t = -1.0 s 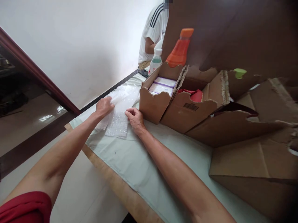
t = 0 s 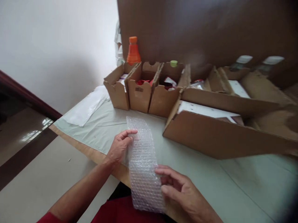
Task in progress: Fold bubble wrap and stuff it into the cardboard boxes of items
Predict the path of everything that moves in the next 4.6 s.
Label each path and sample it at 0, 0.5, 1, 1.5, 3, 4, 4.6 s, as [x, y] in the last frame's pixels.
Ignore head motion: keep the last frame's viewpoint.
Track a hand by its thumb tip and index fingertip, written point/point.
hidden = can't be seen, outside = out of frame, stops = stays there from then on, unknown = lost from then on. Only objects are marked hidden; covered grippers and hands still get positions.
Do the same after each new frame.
clear bubble wrap strip: [143, 162] [148, 153] [141, 150] [144, 142] [142, 143] [148, 151] [145, 157]
left hand: [135, 138]/[136, 132] [144, 133]/[147, 129] [140, 134]/[141, 129] [133, 151]/[133, 140] [133, 161]/[135, 153] [140, 151]/[141, 144] [147, 158]/[149, 155]
right hand: [160, 185]/[154, 172] [158, 212]/[148, 193] [140, 207]/[131, 195] [154, 169]/[151, 150] [147, 164]/[143, 159] [152, 164]/[150, 156] [155, 168]/[153, 160]

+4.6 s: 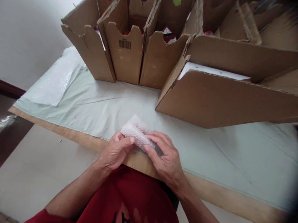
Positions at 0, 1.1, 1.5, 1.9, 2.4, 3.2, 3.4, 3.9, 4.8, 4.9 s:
clear bubble wrap strip: [137, 134] outside outside [295, 87] outside outside outside outside outside outside
open cardboard box holding a white carton: [223, 87] [223, 87] [223, 87] [223, 87] [268, 118] [269, 153] hidden outside outside outside
left hand: [139, 136]/[142, 132] [160, 156]/[168, 155] [161, 156]/[170, 155] [151, 130]/[151, 119] [195, 130]/[180, 108] [167, 146]/[152, 127] [214, 148]/[189, 126] [235, 151]/[234, 123] [226, 165]/[245, 139] [225, 164]/[243, 139]
right hand: [148, 144]/[146, 137] outside unknown

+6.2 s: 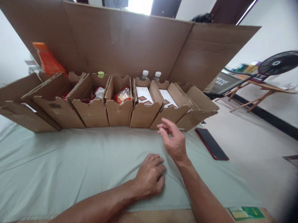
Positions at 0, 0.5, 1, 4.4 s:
open cardboard box holding a white carton: [145, 103] [148, 129] [190, 194] [139, 123]
left hand: [161, 179]/[166, 171] [127, 190]/[132, 174] [137, 190]/[133, 160] outside
right hand: [160, 126]/[159, 117] [158, 148]/[153, 148] outside/[208, 216] [45, 170]/[51, 166]

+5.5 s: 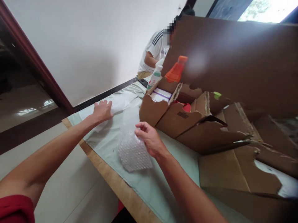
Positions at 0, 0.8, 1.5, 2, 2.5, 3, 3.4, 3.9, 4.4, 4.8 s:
clear bubble wrap strip: [133, 141] outside outside outside outside outside outside outside outside outside
open cardboard box holding a white carton: [251, 183] [251, 183] [251, 183] outside outside stops
left hand: [112, 113]/[111, 105] [191, 187]/[181, 163] [229, 217]/[217, 176] [243, 218]/[234, 202] [176, 189]/[177, 178] outside outside outside/[172, 215] [171, 219]/[176, 211] outside/[181, 215]
right hand: [135, 130]/[138, 127] outside outside outside outside outside outside outside outside outside

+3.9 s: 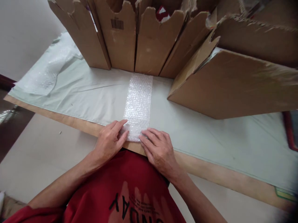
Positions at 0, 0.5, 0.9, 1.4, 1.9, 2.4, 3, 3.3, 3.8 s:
clear bubble wrap strip: [139, 110] [142, 103] [142, 99] [144, 103] [145, 105] [144, 110] [151, 117] [199, 134] [265, 146]
left hand: [126, 131]/[128, 122] [128, 124]/[132, 119] [131, 127]/[133, 118] [132, 120]/[136, 112] [132, 117]/[134, 109] [134, 118]/[135, 110] [141, 125]/[136, 111] [160, 133]/[152, 119] [183, 139]/[181, 124]
right hand: [145, 142]/[139, 139] [151, 130]/[147, 124] [147, 129]/[140, 126] [147, 132]/[144, 125] [148, 128]/[149, 120] [150, 128]/[151, 120] [151, 135]/[149, 127] [170, 149]/[164, 134] [210, 152]/[194, 142]

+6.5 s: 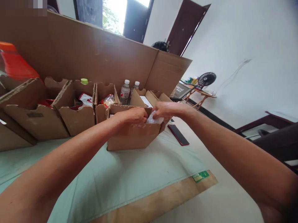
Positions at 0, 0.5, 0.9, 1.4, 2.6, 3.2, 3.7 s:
clear bubble wrap strip: [154, 118] [153, 118] [152, 120] [151, 122] [168, 151] [157, 148] [150, 150]
open cardboard box holding a white carton: [133, 131] [133, 131] [133, 131] [133, 131] [150, 148] [147, 138] [144, 135]
left hand: [144, 123]/[145, 128] [144, 122]/[145, 124] [142, 118]/[145, 121] [112, 142]/[103, 125] [123, 150]/[118, 128] [135, 173]/[130, 147] [130, 170]/[125, 146]
right hand: [158, 116]/[158, 119] [153, 119]/[148, 120] [147, 120]/[144, 122] [155, 138]/[155, 125] [159, 174]/[166, 159] [153, 160]/[152, 156] [146, 160]/[146, 156]

